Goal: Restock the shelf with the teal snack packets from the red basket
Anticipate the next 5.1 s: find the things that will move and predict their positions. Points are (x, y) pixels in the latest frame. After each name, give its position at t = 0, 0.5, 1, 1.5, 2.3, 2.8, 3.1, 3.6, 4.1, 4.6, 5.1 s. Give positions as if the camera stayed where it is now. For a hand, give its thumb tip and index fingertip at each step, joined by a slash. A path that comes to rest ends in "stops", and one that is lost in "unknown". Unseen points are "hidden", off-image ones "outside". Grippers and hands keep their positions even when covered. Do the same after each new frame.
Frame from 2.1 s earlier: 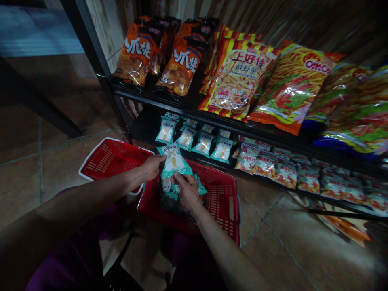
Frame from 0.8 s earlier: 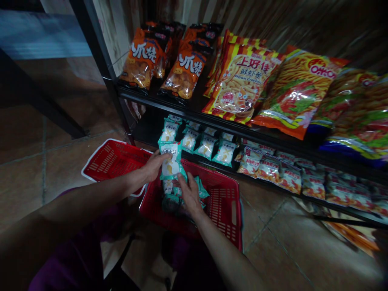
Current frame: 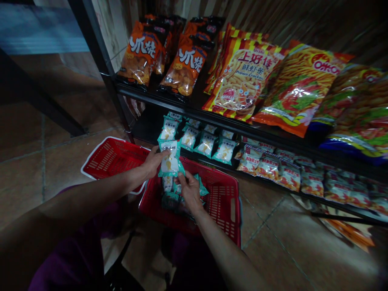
teal and white snack packet: (170, 159) (172, 159) (169, 162) (169, 162) (177, 162) (179, 161) (177, 160) (176, 156) (177, 159) (179, 158) (179, 156)
left hand: (171, 151)/(167, 147) (170, 155)/(169, 144) (173, 153)/(167, 151) (167, 148)/(165, 149) (173, 147)/(179, 148) (178, 159)/(177, 153) (176, 156)/(173, 151) (172, 150)/(171, 147) (173, 151)/(171, 148) (176, 161)/(176, 151) (177, 162)/(177, 152)
right hand: (179, 172)/(176, 177) (180, 173)/(175, 176) (176, 179)/(171, 177) (171, 182)/(167, 177) (166, 183)/(163, 183) (169, 181)/(166, 181) (170, 181)/(166, 177) (171, 175)/(171, 182) (176, 173)/(180, 178) (177, 172)/(181, 175) (177, 170)/(181, 172)

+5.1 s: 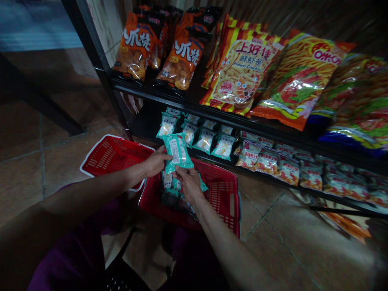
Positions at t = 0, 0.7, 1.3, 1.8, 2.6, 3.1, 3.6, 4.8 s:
teal and white snack packet: (177, 152) (180, 152) (176, 153) (181, 156) (181, 160) (183, 164) stops
left hand: (175, 158)/(175, 148) (176, 164)/(178, 152) (174, 168)/(177, 154) (177, 170)/(182, 158) (179, 173)/(179, 159) (178, 177)/(180, 161) stops
right hand: (175, 166)/(179, 168) (178, 165)/(180, 167) (189, 162)/(189, 162) (189, 162)/(190, 159) (191, 160)/(189, 161) (194, 159)/(191, 159) (198, 158)/(194, 162) (197, 161)/(198, 162)

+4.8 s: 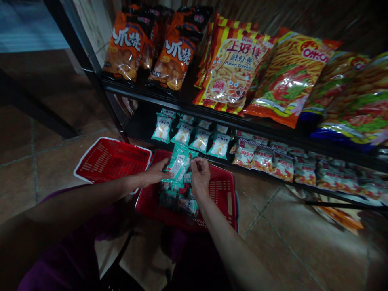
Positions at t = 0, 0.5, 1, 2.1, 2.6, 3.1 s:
teal and white snack packet: (179, 165) (174, 155) (179, 155) (175, 159) (175, 157) (170, 153)
left hand: (176, 176)/(176, 164) (174, 170)/(173, 156) unknown
right hand: (193, 161)/(194, 162) (180, 165)/(181, 155) (176, 166)/(180, 153) (177, 164)/(176, 163) (177, 163)/(178, 163) (169, 160)/(169, 160)

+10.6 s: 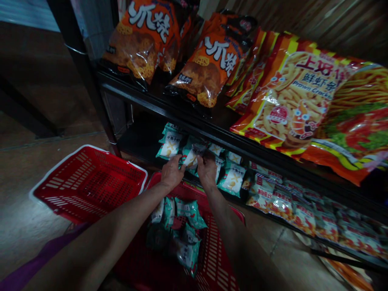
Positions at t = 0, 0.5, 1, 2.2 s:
left hand: (183, 165)/(181, 155) (181, 163)/(182, 155) (176, 159)/(176, 150) (167, 154)/(163, 137)
right hand: (199, 156)/(199, 155) (195, 156)/(205, 155) (190, 157)/(207, 154) (187, 155)/(205, 154)

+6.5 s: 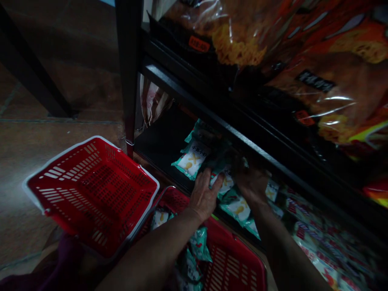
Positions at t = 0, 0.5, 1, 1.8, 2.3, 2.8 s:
left hand: (211, 188)/(222, 176) (211, 190)/(219, 177) (215, 186)/(220, 165) (224, 180)/(223, 158) (221, 177)/(223, 156) (221, 182)/(221, 162)

